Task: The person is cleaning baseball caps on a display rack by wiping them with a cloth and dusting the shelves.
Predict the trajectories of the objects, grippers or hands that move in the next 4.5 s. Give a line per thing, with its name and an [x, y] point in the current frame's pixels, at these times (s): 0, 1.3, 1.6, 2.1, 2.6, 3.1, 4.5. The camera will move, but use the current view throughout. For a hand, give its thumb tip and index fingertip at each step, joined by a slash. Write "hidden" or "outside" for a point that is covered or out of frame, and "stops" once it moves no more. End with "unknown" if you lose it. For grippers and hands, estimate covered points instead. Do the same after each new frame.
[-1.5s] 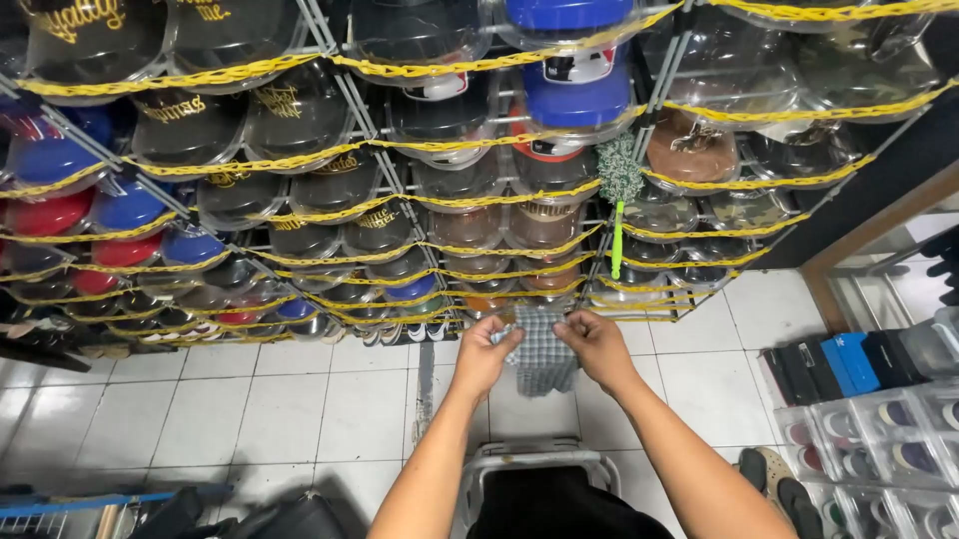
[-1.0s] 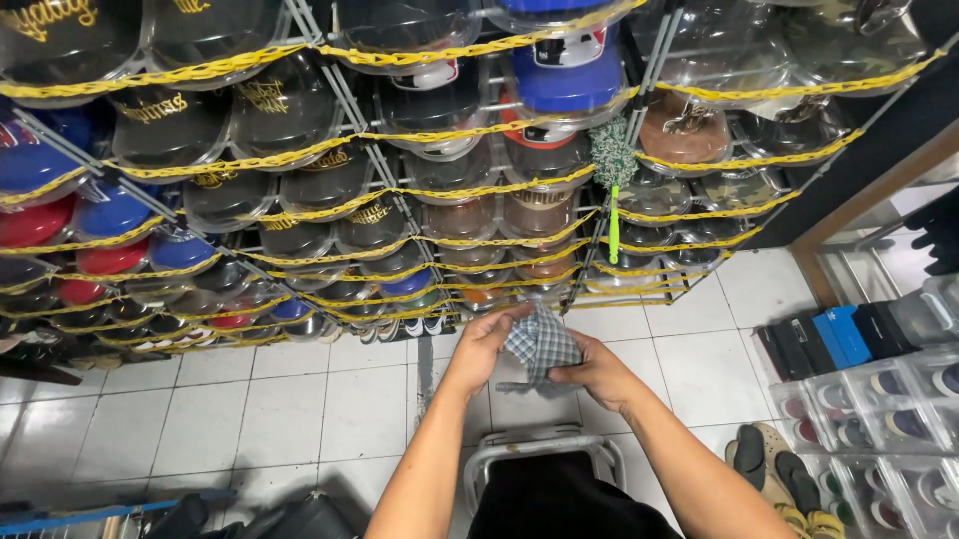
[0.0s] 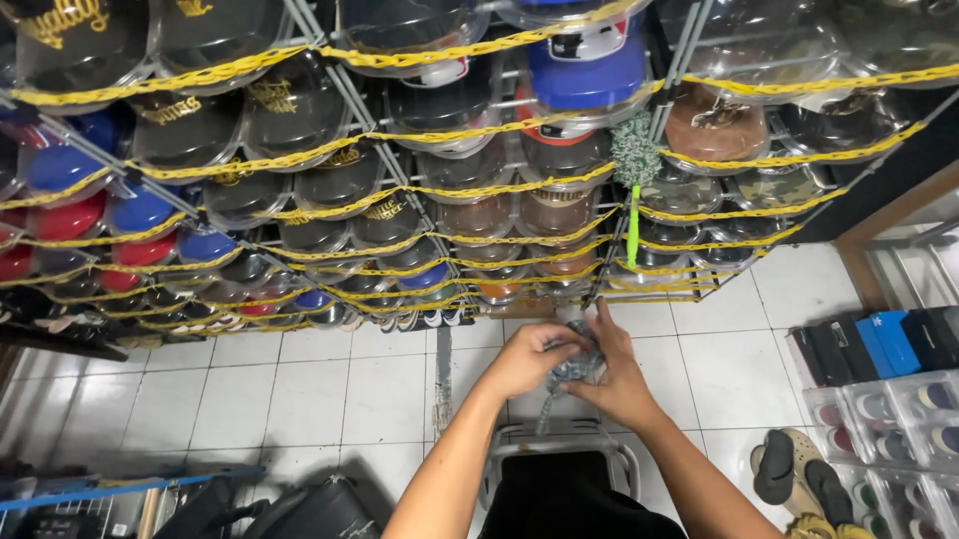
gray checkered cloth: [577, 364] [671, 399] [694, 397] [675, 309] [578, 348] [624, 346] [747, 388]
blue baseball cap in clear plastic case: [586, 63] [603, 103] [602, 194] [567, 295] [546, 275] [532, 288] [489, 267]
left hand: [581, 349]/[588, 344] [542, 153]/[572, 140] [523, 263]/[552, 237] [532, 378]/[547, 333] [516, 321]/[524, 308] [464, 327]/[494, 301] [434, 299]/[465, 272]
right hand: [561, 383]/[589, 314] [701, 390]/[691, 389] [703, 393]/[699, 385] [663, 335]/[666, 309] [540, 401]/[551, 360] [589, 387]/[577, 349] [783, 361]/[781, 360]

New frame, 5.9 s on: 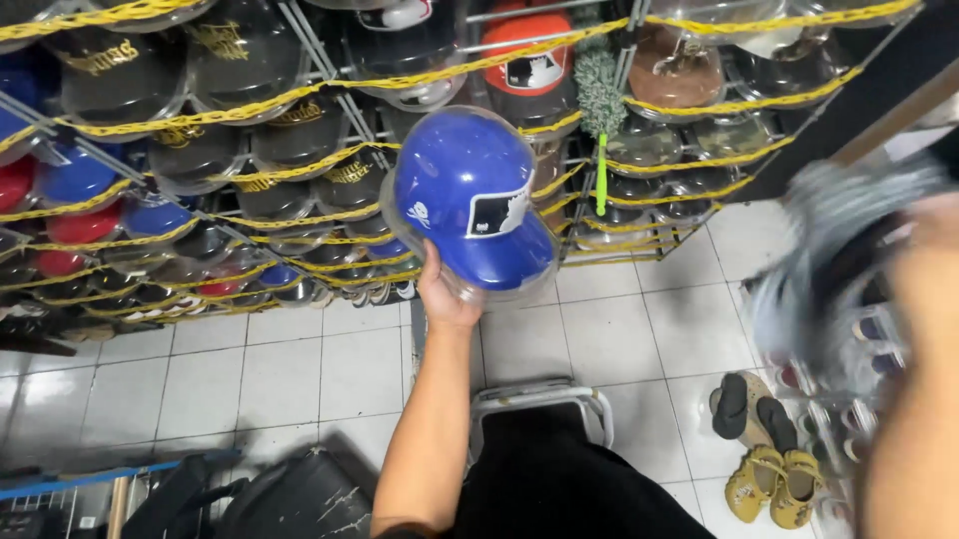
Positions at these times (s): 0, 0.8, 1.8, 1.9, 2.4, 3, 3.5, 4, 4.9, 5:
gray checkered cloth: [832, 247] [628, 215] [585, 187] [584, 226] [552, 261] [588, 301] [584, 331] [589, 338] [611, 324] [610, 321]
blue baseball cap in clear plastic case: [472, 202] [502, 217] [515, 217] [515, 219] [543, 238] [541, 271] [553, 262] [545, 278] stops
left hand: [420, 230]/[447, 208] [487, 261]/[471, 235] [536, 276]/[522, 248] [519, 276]/[506, 247] [504, 298]/[500, 266] [505, 312]/[502, 269] [500, 296]/[499, 260] stops
right hand: [851, 242]/[858, 247] [598, 258]/[618, 264] [600, 192]/[585, 184] [612, 217]/[596, 212] [550, 325]/[533, 289] [647, 165]/[583, 161] [665, 249]/[655, 205] [652, 254]/[623, 231] [660, 225]/[654, 207] [661, 226]/[655, 209]

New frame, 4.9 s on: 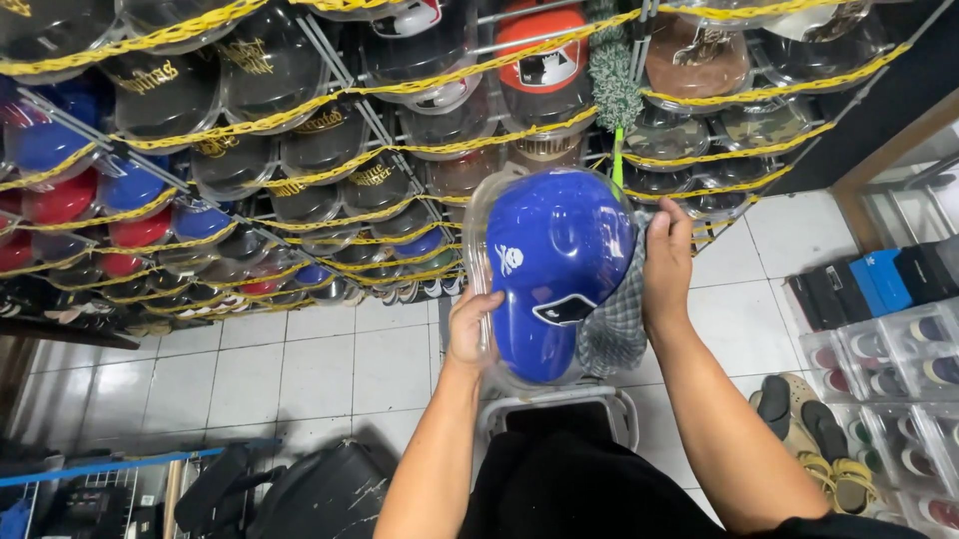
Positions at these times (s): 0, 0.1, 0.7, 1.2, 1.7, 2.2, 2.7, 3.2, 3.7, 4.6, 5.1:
gray checkered cloth: [617, 322] [617, 319] [638, 263] [631, 337] [582, 313] [544, 325] [551, 313] [619, 300] [633, 217] [655, 293] [639, 333]
blue baseball cap in clear plastic case: [551, 269] [552, 269] [535, 251] [523, 213] [519, 151] [459, 144] [478, 164] [517, 250] [538, 281] [542, 280] [537, 315]
left hand: [505, 295]/[503, 257] [505, 297]/[502, 259] [474, 278]/[476, 243] [456, 249]/[456, 210] [453, 236]/[462, 200] [429, 217]/[461, 194] [443, 234]/[470, 205] [456, 265]/[470, 258] [448, 226]/[468, 242] [413, 221]/[430, 214] [474, 212]/[482, 228]
right hand: [666, 222]/[663, 203] [667, 223]/[663, 205] [572, 309]/[615, 253] [621, 178]/[601, 199] [618, 217]/[608, 201] [576, 239]/[585, 221] [636, 225]/[628, 217] [619, 214]/[611, 207] [631, 209]/[621, 206] [650, 239]/[637, 239] [590, 241]/[585, 239]

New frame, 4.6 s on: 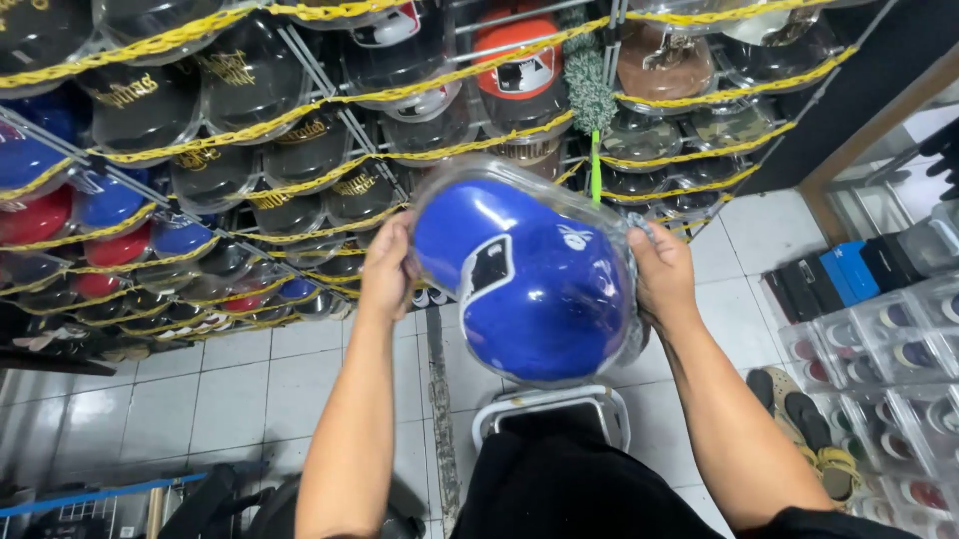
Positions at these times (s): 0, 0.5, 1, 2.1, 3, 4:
gray checkered cloth: [637, 284] [624, 323] [575, 306] [541, 193] [458, 185] [502, 140]
blue baseball cap in clear plastic case: [527, 277] [524, 310] [500, 326] [431, 227] [423, 291] [422, 278]
left hand: [399, 225]/[416, 217] [459, 212]/[468, 228] [515, 225]/[510, 237] [401, 145]/[398, 173] [395, 193]/[399, 217] [388, 181]/[395, 207]
right hand: [629, 233]/[617, 234] [572, 236]/[567, 235] [528, 237]/[518, 233] [534, 142]/[526, 136] [434, 181]/[427, 169] [386, 187]/[367, 174]

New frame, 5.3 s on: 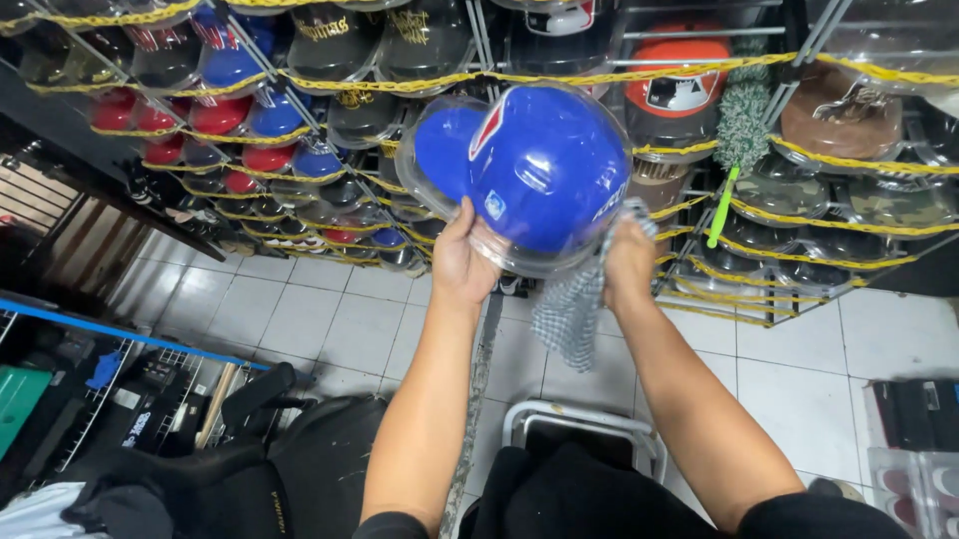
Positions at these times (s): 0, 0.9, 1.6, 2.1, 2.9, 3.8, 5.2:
gray checkered cloth: [577, 299] [593, 125] [640, 277] [612, 200] [608, 234] hidden [660, 362]
blue baseball cap in clear plastic case: [521, 172] [537, 217] [515, 186] [579, 210] [590, 208] [535, 169] [478, 200]
left hand: [468, 190]/[485, 176] [486, 221]/[499, 204] [439, 224]/[466, 197] [516, 289]/[474, 272] [514, 253]/[499, 225] [475, 223]/[441, 198] [426, 228]/[428, 207]
right hand: [619, 219]/[602, 215] [586, 153]/[583, 166] [615, 267]/[602, 260] [648, 212]/[622, 196] [538, 238]/[544, 277] [576, 248]/[576, 205] [656, 320]/[664, 321]

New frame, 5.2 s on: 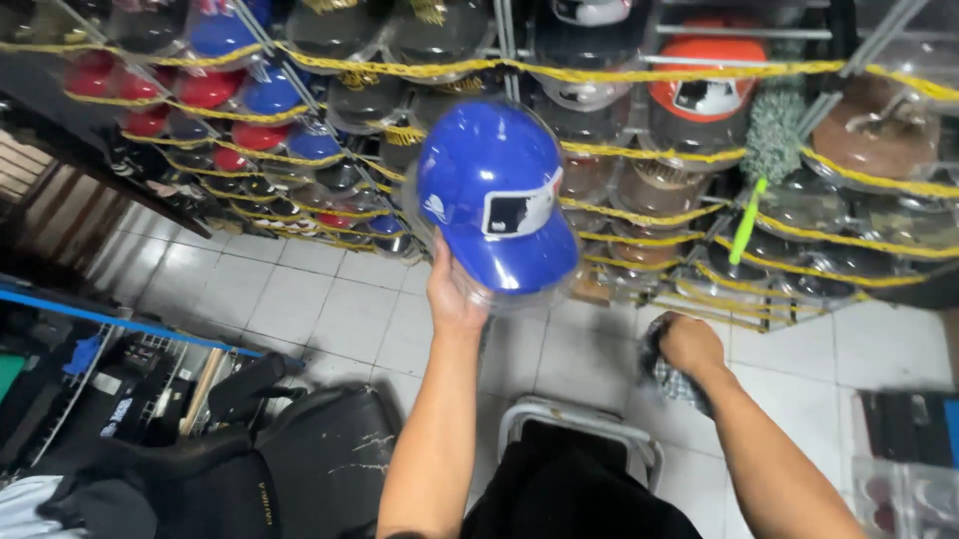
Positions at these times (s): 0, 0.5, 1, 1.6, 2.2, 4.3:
gray checkered cloth: [670, 371] [651, 369] [674, 247] [663, 376] [709, 273] [711, 132]
blue baseball cap in clear plastic case: [494, 202] [504, 197] [546, 211] [628, 233] [736, 110] [747, 22]
left hand: [437, 231]/[440, 207] [452, 242]/[445, 216] [484, 246]/[478, 219] [558, 261]/[559, 232] [602, 179]/[603, 178] unknown
right hand: [668, 328]/[676, 329] [663, 362]/[670, 368] [719, 270]/[735, 279] [701, 319]/[703, 288] [760, 194]/[765, 190] [784, 59]/[770, 54]

